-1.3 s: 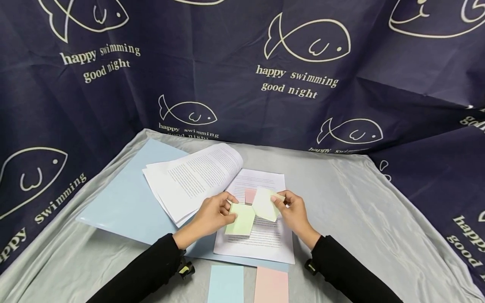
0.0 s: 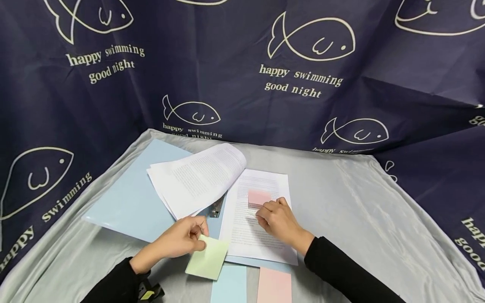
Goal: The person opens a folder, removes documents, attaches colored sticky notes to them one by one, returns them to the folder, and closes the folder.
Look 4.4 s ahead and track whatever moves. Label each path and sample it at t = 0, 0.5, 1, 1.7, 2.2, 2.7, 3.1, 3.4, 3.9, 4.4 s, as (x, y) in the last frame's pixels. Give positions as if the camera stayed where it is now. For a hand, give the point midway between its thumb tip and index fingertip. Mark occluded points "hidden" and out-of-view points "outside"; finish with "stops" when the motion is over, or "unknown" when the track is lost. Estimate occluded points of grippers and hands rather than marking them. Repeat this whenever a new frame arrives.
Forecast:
green sticky note pad: (207, 258) (192, 274) (189, 282) stops
single green sticky note: hidden hidden hidden (249, 220) (249, 222) (246, 235) (247, 233) (248, 233) (252, 233) (257, 230)
left hand: (201, 246) (182, 259) (177, 268) (223, 251) (225, 253) (226, 249) stops
right hand: (258, 219) (257, 218) (255, 223) (250, 234) (248, 241) (243, 234) (243, 235) (243, 235) (248, 234) (262, 236)

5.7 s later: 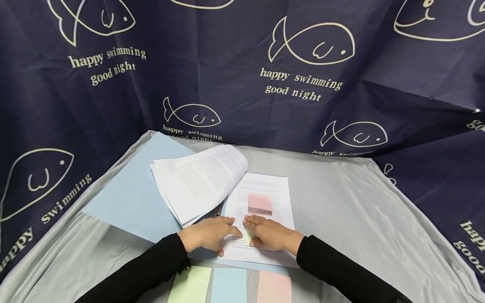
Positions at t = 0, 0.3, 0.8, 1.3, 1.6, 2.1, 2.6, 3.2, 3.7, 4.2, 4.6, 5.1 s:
single green sticky note: (249, 235) (251, 234) (258, 231) (260, 231) (263, 228) stops
left hand: (229, 250) (229, 250) (229, 250) (229, 250) (228, 249) (228, 249) (228, 248) (227, 236) (168, 201) (153, 206) (159, 202) (168, 199)
right hand: (244, 236) (247, 236) (263, 239) (267, 238) (282, 222) (304, 223) unknown

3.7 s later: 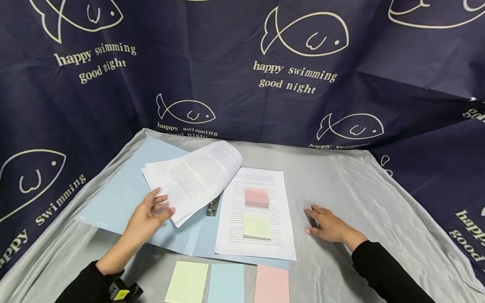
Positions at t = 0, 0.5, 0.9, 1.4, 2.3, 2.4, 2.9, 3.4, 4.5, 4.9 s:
stapled white printed document: (197, 178) (197, 179) (201, 180) (202, 180) (217, 166) (225, 166) (249, 178) (263, 195) (261, 209) (262, 211)
left hand: (163, 200) (147, 205) (153, 201) (163, 197) (188, 178) (196, 181) (228, 201) (249, 223) (248, 249) (251, 251)

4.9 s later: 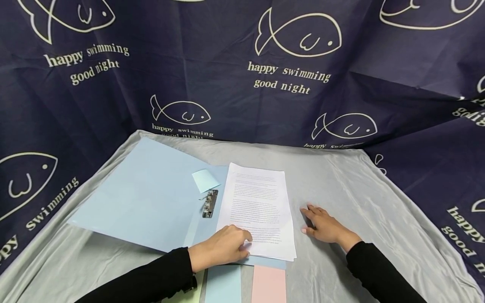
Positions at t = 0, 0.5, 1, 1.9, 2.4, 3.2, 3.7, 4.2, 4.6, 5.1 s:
stapled white printed document: (258, 211) (246, 215) stops
single blue sticky note: (205, 180) (205, 180) (205, 180) (205, 180) (205, 180) (200, 179) (201, 179) (202, 174) (218, 173) (242, 181)
left hand: (247, 251) (241, 270) (238, 270) (226, 262) (216, 264) (216, 262) (215, 261) (216, 258) (218, 255) (223, 256)
right hand: (301, 222) (301, 223) (294, 198) (226, 181) (214, 184) (207, 181) (210, 182) (212, 175) (223, 172) (244, 172)

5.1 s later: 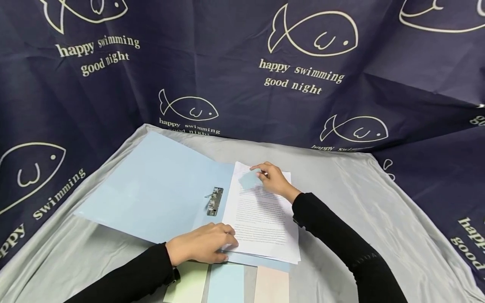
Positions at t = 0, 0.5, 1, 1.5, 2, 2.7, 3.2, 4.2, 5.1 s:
single blue sticky note: (250, 180) (268, 200) (263, 209) (264, 209) (258, 210) (258, 208) (257, 208) (264, 204) (261, 205)
left hand: (228, 255) (226, 256) (224, 257) (224, 257) (224, 257) (238, 241) (242, 240) stops
right hand: (251, 172) (260, 189) (254, 198) (254, 198) (251, 202) (252, 210) (253, 210) (274, 210) (258, 206)

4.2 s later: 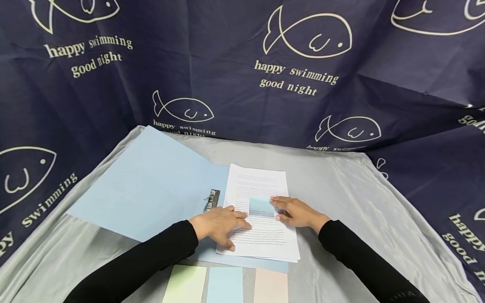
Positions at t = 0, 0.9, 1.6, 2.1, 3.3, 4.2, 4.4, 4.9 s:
left hand: (240, 242) (240, 242) (240, 243) (240, 243) (239, 243) (218, 213) (202, 204) (196, 198)
right hand: (271, 211) (255, 207) (248, 209) (256, 210) (280, 219) (284, 238) stops

